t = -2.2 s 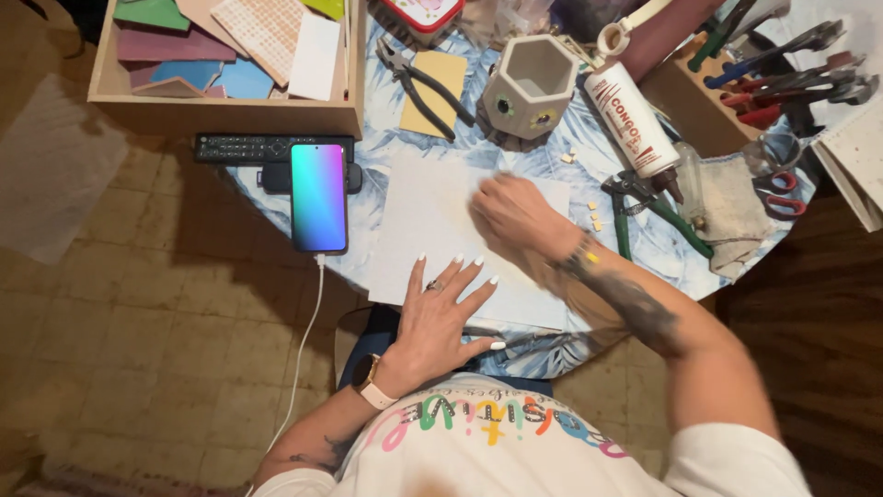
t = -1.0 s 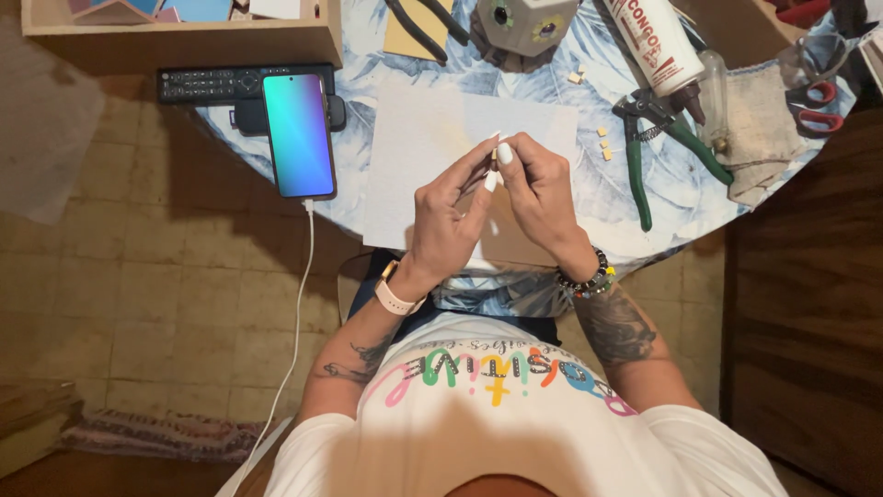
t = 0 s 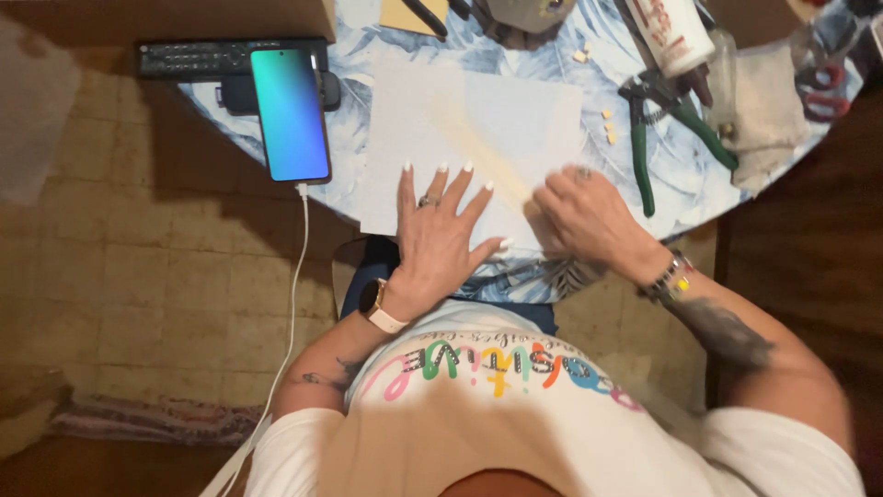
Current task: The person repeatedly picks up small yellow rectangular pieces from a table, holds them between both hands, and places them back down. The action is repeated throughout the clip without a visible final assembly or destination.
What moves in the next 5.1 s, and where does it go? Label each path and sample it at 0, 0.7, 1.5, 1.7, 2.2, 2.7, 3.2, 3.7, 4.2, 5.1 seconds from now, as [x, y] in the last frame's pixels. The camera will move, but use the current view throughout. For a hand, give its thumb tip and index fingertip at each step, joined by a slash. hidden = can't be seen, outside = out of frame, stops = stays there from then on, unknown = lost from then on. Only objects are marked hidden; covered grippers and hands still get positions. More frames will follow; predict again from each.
small yellow tile piece: [578, 57] [578, 57] [578, 57] [578, 57] [578, 57] [563, 88] [545, 127] [520, 142] hidden hidden
left hand: [505, 240]/[490, 189] [488, 197]/[492, 155] [485, 198]/[493, 158] [486, 199]/[494, 159] [501, 213]/[504, 171] [499, 213]/[503, 171] [520, 163]/[515, 108] [517, 164]/[520, 134] [511, 182]/[503, 139] [502, 251]/[483, 190]
right hand: [546, 211]/[549, 208] [504, 159]/[495, 175] [509, 165]/[486, 177] [507, 166]/[494, 173] [604, 152]/[622, 152] [586, 64]/[592, 56] [548, 135]/[549, 144] [532, 139]/[515, 148] [510, 144]/[511, 155] [463, 138]/[474, 129]

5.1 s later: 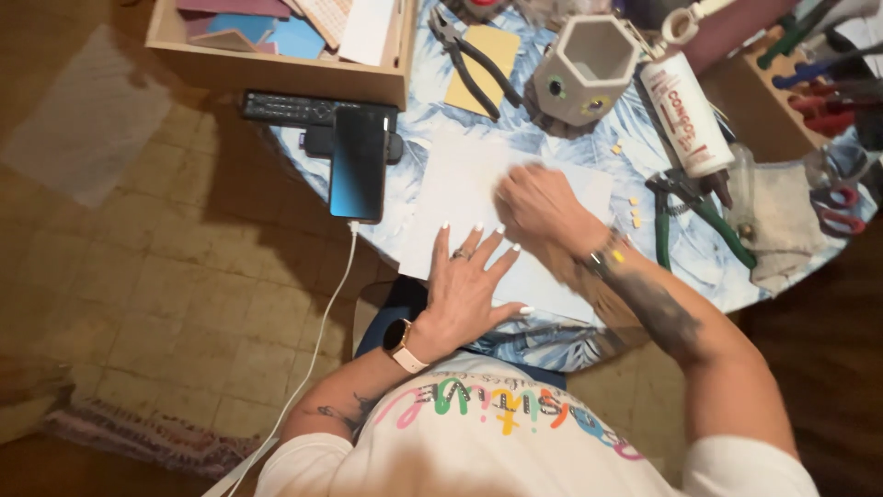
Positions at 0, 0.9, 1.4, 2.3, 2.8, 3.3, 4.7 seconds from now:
small yellow tile piece: hidden hidden hidden [533, 199] [537, 213] [535, 218] hidden
left hand: [526, 310]/[515, 251] [527, 320]/[516, 249] [527, 319]/[514, 249] [529, 231]/[531, 191] [535, 227]/[543, 204] [529, 238]/[548, 201] [523, 304]/[519, 258]
right hand: [502, 204]/[512, 199] [564, 279]/[573, 278] [499, 200]/[508, 195] [542, 196]/[533, 223] [550, 206]/[544, 231] [540, 217]/[536, 231] [498, 190]/[509, 185]

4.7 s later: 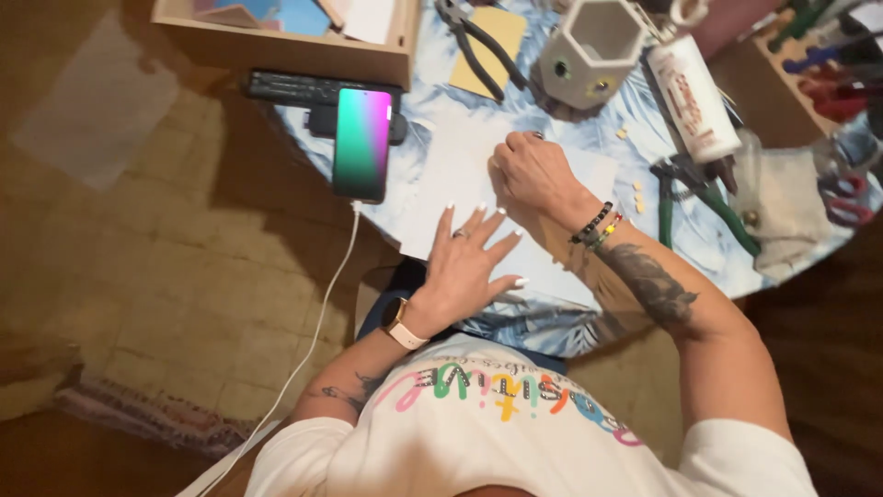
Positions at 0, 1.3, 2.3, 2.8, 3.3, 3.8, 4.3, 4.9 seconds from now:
small yellow tile piece: hidden hidden hidden hidden hidden [532, 175] [532, 185] [531, 196]
left hand: [520, 282]/[518, 236] [520, 289]/[513, 236] [517, 290]/[514, 231] [517, 291]/[514, 233] [531, 269]/[521, 213] [531, 202]/[531, 165] [527, 200]/[536, 177] [524, 229]/[527, 192]
right hand: [499, 169]/[510, 165] [520, 187]/[528, 184] [535, 226]/[543, 223] [501, 167]/[509, 163] [561, 223]/[566, 229] [540, 169]/[538, 200] [544, 185]/[543, 219] [537, 191]/[536, 213]

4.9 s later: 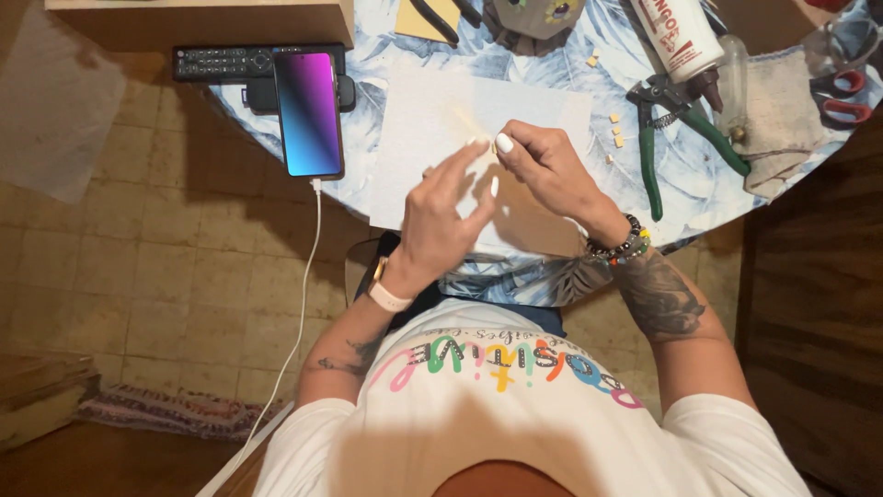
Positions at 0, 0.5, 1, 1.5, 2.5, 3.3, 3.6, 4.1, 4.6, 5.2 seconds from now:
left hand: [489, 186]/[486, 145] [503, 253]/[497, 207] [502, 257]/[496, 204] [501, 258]/[494, 205] [501, 261]/[495, 205] [502, 258]/[495, 202] [502, 255]/[496, 200] [490, 173]/[477, 108] [488, 166]/[483, 113] [486, 165]/[484, 117]
right hand: [499, 142]/[502, 166] [467, 117]/[472, 110] [517, 176]/[522, 165] [540, 211]/[546, 201] [473, 131]/[485, 120] [460, 117]/[467, 109] [539, 218]/[547, 204] [497, 126]/[496, 150] [487, 125]/[483, 153] [504, 138]/[479, 154]

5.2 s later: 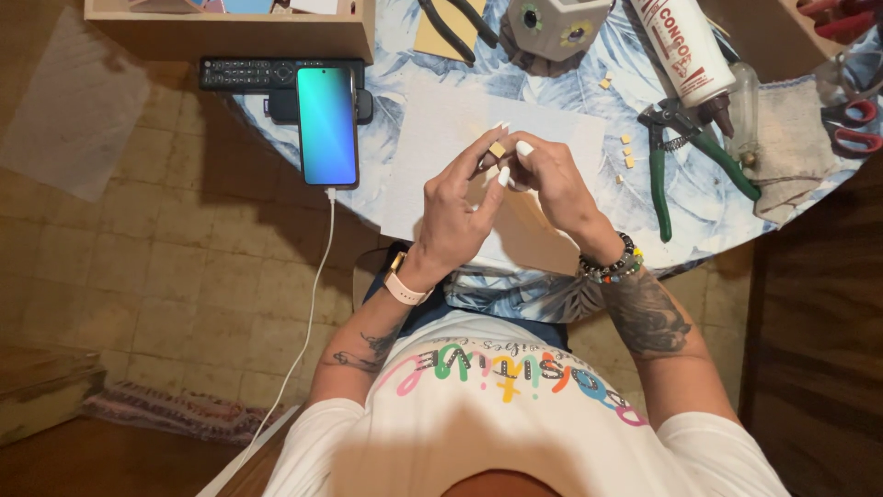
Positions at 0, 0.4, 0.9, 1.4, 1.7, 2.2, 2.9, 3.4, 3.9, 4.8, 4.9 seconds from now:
small yellow tile piece: [497, 149] [496, 169] [503, 169] [502, 181] hidden hidden hidden hidden hidden hidden hidden
left hand: [498, 177]/[498, 129] [501, 178]/[506, 150] [501, 177]/[500, 163] [499, 189]/[502, 172] [498, 187]/[501, 177] [507, 236]/[504, 195] [511, 266]/[509, 219] stops
right hand: [517, 151]/[491, 166] [498, 155]/[497, 185] [511, 159]/[502, 177] [501, 171]/[504, 195] [502, 181]/[502, 207] [519, 170]/[526, 176] [509, 170]/[515, 159] [503, 152]/[514, 145] [554, 230]/[564, 221] [517, 180]/[527, 173] [488, 134]/[499, 130]

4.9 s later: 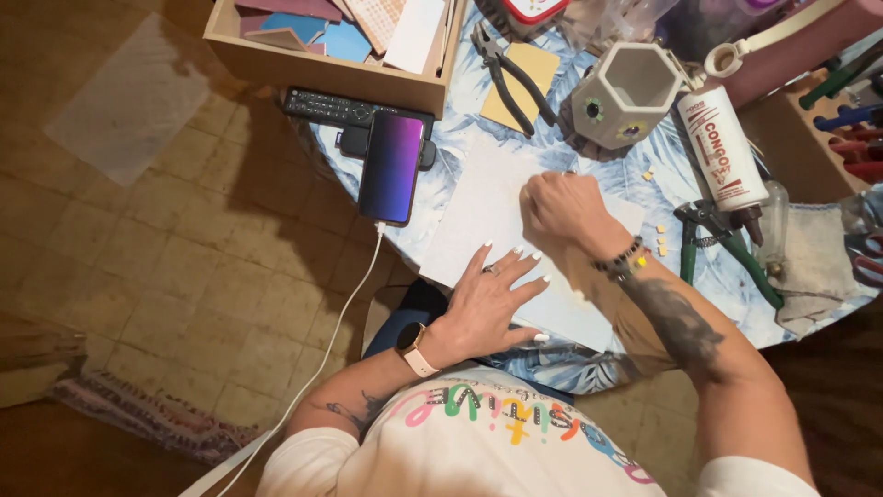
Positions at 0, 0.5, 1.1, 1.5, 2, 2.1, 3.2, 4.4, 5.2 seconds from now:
small yellow tile piece: [647, 175] [647, 175] [647, 175] [647, 175] [647, 175] [647, 175] [647, 175] [627, 187] [579, 227]
left hand: [537, 335]/[545, 284] [545, 327]/[549, 275] [545, 269]/[555, 229] [552, 243]/[567, 242] [539, 246]/[561, 239] [536, 247]/[561, 239] [563, 279]/[574, 261] [551, 253]/[562, 231] [569, 237]/[578, 214]
right hand: [534, 203]/[544, 201] [588, 291]/[593, 290] [557, 243]/[545, 264] [558, 250]/[544, 270] [558, 247]/[543, 270] [563, 247]/[545, 271] [672, 257]/[684, 272] [637, 190]/[643, 184] [590, 229]/[592, 223]

